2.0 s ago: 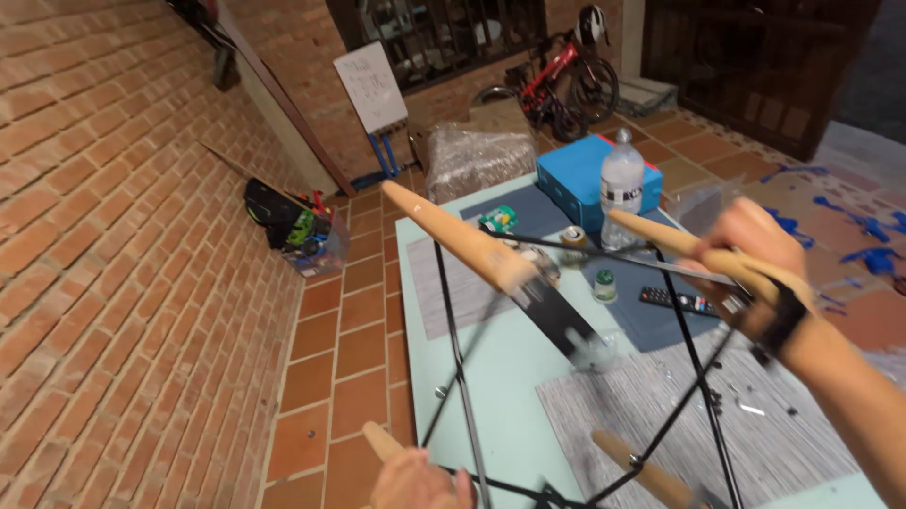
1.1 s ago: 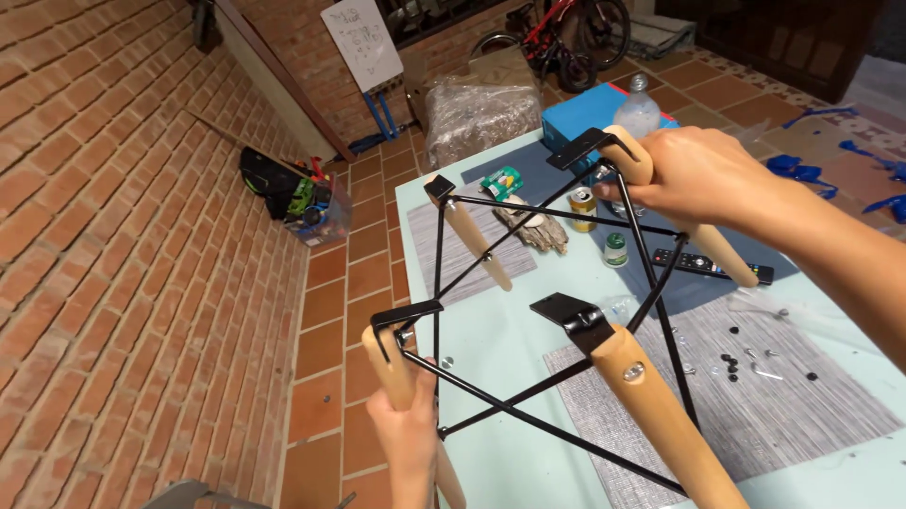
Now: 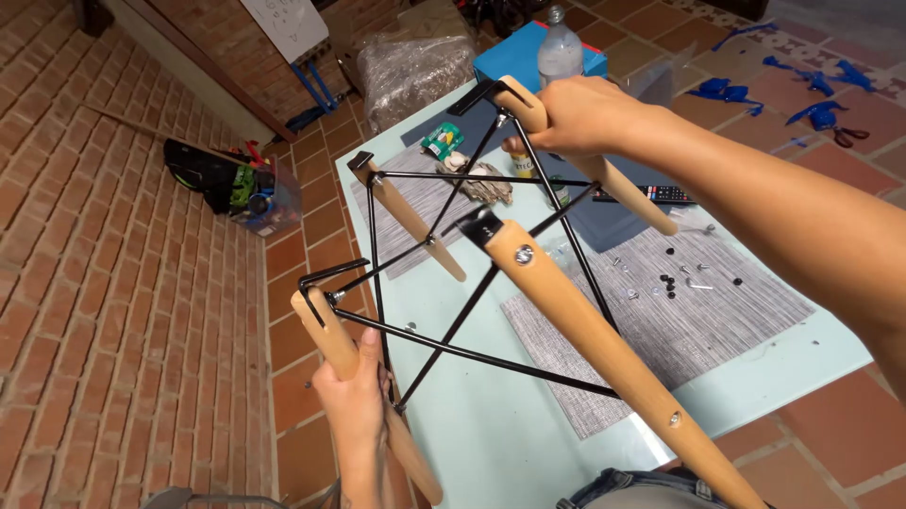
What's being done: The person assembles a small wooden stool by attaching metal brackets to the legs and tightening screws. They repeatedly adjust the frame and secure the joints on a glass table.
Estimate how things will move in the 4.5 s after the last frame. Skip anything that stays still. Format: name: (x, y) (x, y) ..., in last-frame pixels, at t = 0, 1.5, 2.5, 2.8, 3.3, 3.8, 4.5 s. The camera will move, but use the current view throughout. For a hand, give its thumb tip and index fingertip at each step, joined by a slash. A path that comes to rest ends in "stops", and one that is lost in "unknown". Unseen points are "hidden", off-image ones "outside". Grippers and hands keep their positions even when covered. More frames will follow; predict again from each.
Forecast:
stool frame with wooden legs and black metal braces: (481, 269) (487, 274) (484, 264) (454, 232) (483, 226) (510, 263) (537, 279)
left hand: (370, 329)/(373, 368) (375, 346)/(380, 374) (361, 398)/(333, 443) (343, 400)/(333, 481) (361, 304)/(342, 349) (391, 255)/(384, 247) (439, 244)/(432, 262)
right hand: (505, 148)/(567, 140) (501, 157)/(548, 139) (521, 109)/(560, 118) (518, 77)/(534, 95) (541, 94)/(560, 102) (596, 203)/(607, 185) (602, 256)/(640, 256)

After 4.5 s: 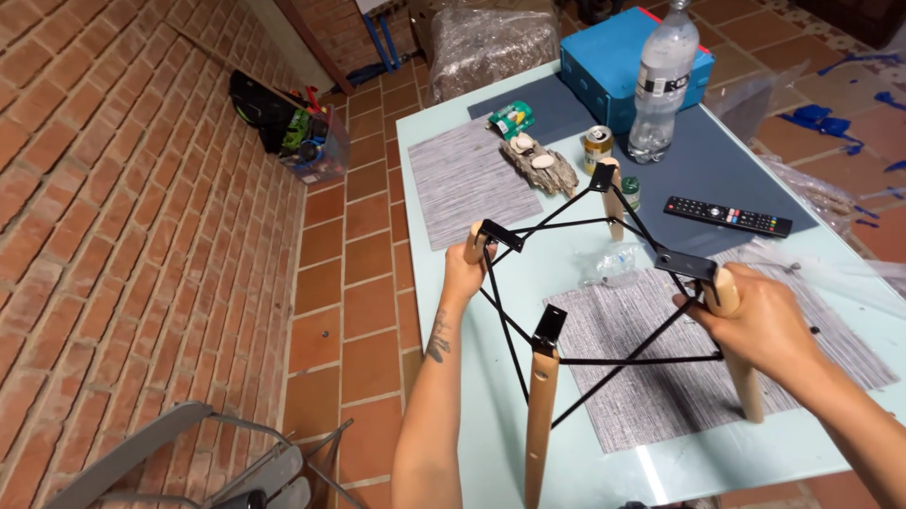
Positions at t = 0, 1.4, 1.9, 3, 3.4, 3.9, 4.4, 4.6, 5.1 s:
stool frame with wooden legs and black metal braces: (595, 304) (620, 310) (628, 309) (623, 304) (623, 304) (627, 306) (625, 307) stops
small flat metal wrench: hidden (561, 328) (531, 319) (537, 351) (539, 352) (542, 353) (544, 354) (549, 351) (539, 350)
left hand: (495, 244)/(484, 260) (537, 353)/(532, 358) (535, 353)/(534, 356) (523, 342)/(553, 368) (525, 344)/(552, 372) (533, 344)/(560, 373) (526, 343)/(559, 366) (520, 341)/(550, 365) (519, 342)/(548, 370)
right hand: (676, 299)/(719, 307) (556, 313)/(561, 355) (536, 334)/(533, 352) (539, 337)/(535, 359) (524, 334)/(528, 362) (538, 347)/(551, 368) (554, 339)/(526, 343) (555, 327)/(529, 344) (542, 331)/(520, 344)

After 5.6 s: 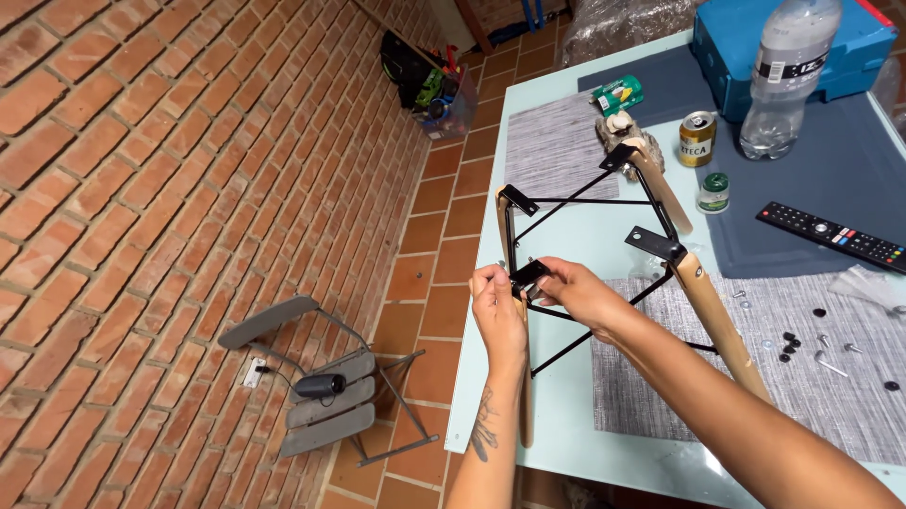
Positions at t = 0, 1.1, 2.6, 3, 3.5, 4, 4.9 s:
small flat metal wrench: (534, 291) (538, 288) (551, 282) (540, 292) (543, 287) (544, 285) (538, 290)
left hand: (501, 271)/(526, 299) (504, 272)/(526, 301) (559, 297)/(514, 241) (557, 298)/(519, 250) (552, 298)/(522, 253) (542, 291)/(522, 278) (513, 281)/(532, 291)
right hand: (538, 281)/(524, 268) (535, 246)/(536, 265) (541, 267)/(535, 275) (535, 263)/(539, 285) (537, 270)/(544, 299) (536, 274)/(543, 292) (541, 269)/(538, 286)

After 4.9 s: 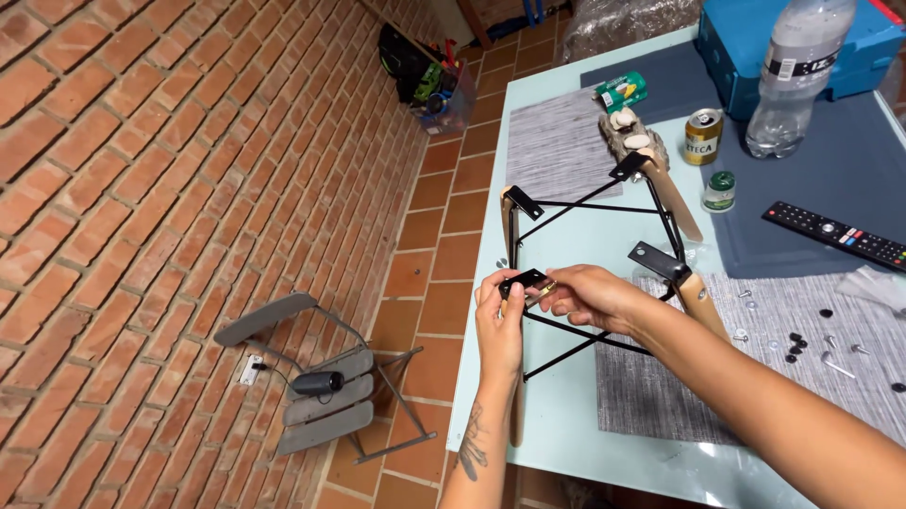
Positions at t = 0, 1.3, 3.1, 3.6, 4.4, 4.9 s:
stool frame with wooden legs and black metal braces: (600, 271) (596, 273) (609, 277) (575, 295) (623, 283) (617, 294)
silver Allen key: (838, 368) (838, 368) hidden hidden (514, 347) (517, 344)
small flat metal wrench: (541, 293) (536, 318) (523, 307) (502, 327) (557, 307) (559, 306)
right hand: (544, 271)/(541, 288) (533, 294)/(532, 309) (542, 283)/(523, 277) (513, 338)/(501, 307) (559, 291)/(551, 299) (561, 293)/(554, 301)

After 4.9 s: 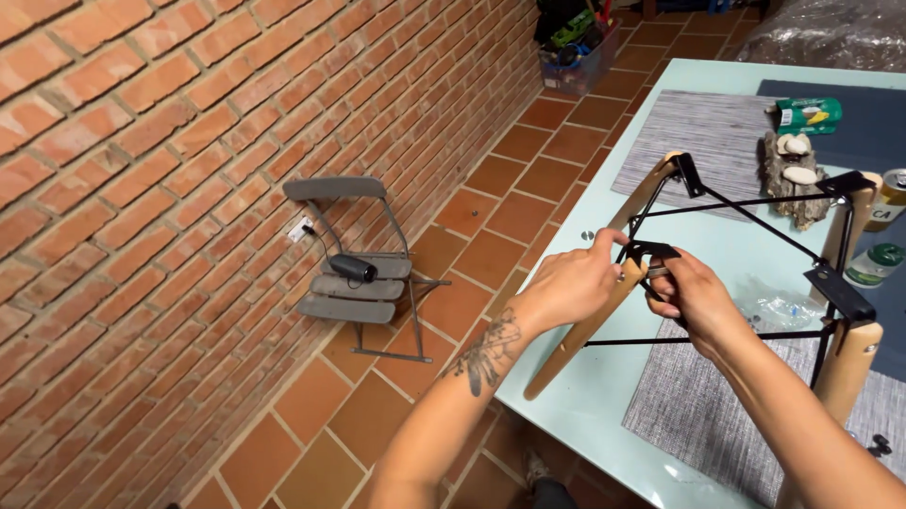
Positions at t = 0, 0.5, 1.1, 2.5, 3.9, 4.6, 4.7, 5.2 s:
silver Allen key: (619, 274) hidden hidden (607, 272) (603, 272) stops
small flat metal wrench: (655, 271) (648, 271) (640, 271) (635, 265) (644, 268) (631, 271) stops
left hand: (614, 271)/(622, 246) (651, 266)/(619, 256) (640, 253)/(610, 263) (637, 250)/(622, 255) (630, 250)/(617, 252) stops
right hand: (664, 259)/(653, 265) (657, 260)/(645, 262) (657, 260)/(639, 256) (651, 238)/(638, 249) (655, 255)/(651, 269) (632, 262)/(637, 278) (632, 263)/(636, 276) (646, 256)/(632, 267)

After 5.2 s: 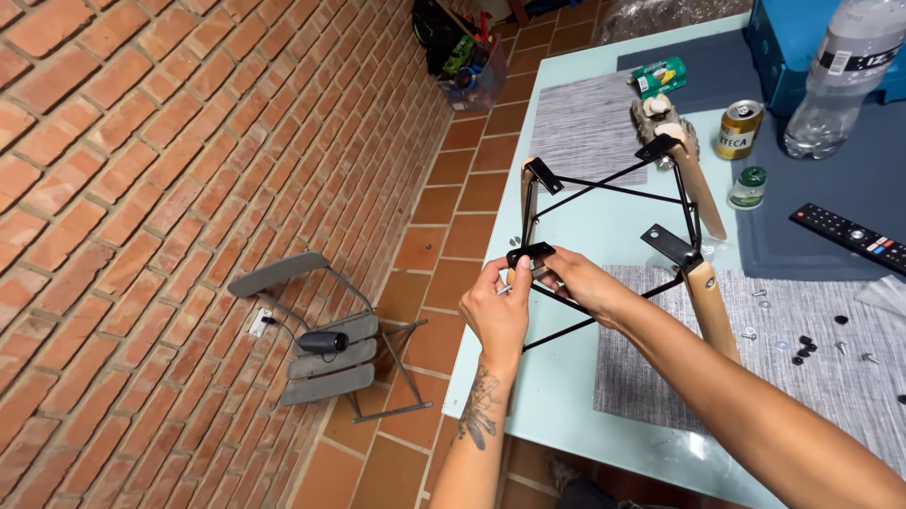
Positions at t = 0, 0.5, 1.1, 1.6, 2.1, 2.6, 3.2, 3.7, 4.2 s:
left hand: (523, 259)/(513, 268) (526, 261)/(516, 265) (527, 260)/(514, 263) (527, 261)/(514, 262) (529, 262)/(515, 261) (528, 263)/(516, 264) (527, 262)/(517, 264) (526, 262)/(518, 263) (536, 271)/(525, 270)
right hand: (544, 256)/(536, 271) (548, 258)/(538, 264) (536, 253)/(532, 257) (548, 218)/(553, 265) (569, 218)/(549, 257) (550, 261)/(549, 271) (549, 262)/(531, 257) (546, 262)/(535, 248) (564, 282)/(557, 281)

